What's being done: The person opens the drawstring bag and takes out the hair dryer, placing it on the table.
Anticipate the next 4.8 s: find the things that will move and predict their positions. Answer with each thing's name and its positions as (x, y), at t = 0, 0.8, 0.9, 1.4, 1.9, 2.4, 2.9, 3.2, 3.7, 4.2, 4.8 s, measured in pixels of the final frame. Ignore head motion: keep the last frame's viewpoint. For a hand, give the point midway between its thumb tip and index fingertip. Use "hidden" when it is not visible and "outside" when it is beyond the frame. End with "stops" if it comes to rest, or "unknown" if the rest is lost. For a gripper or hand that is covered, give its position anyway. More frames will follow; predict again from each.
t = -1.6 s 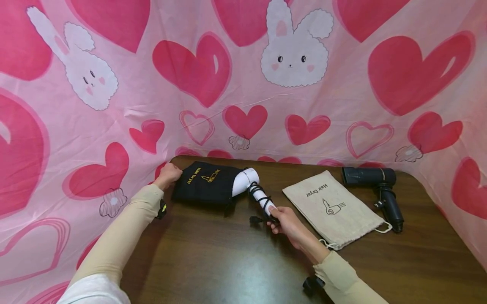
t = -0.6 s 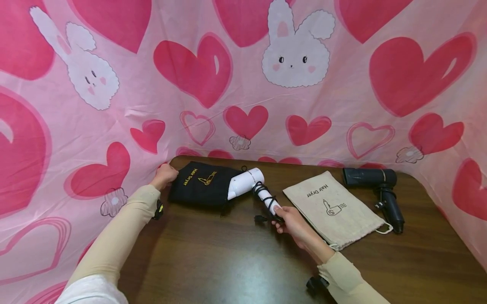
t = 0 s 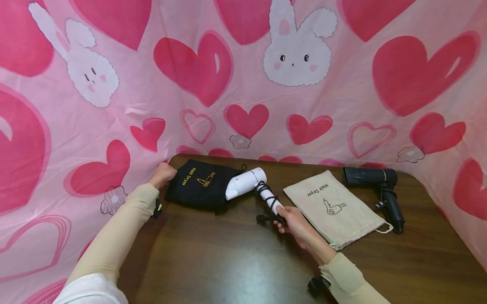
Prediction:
white hair dryer: (258, 187) (262, 186) (262, 186) (267, 183) (267, 181) (266, 181) stops
left hand: (170, 174) (169, 175) (170, 175) (178, 172) (205, 179) (209, 187) (209, 189) (210, 192) (211, 192) (211, 195) (212, 196)

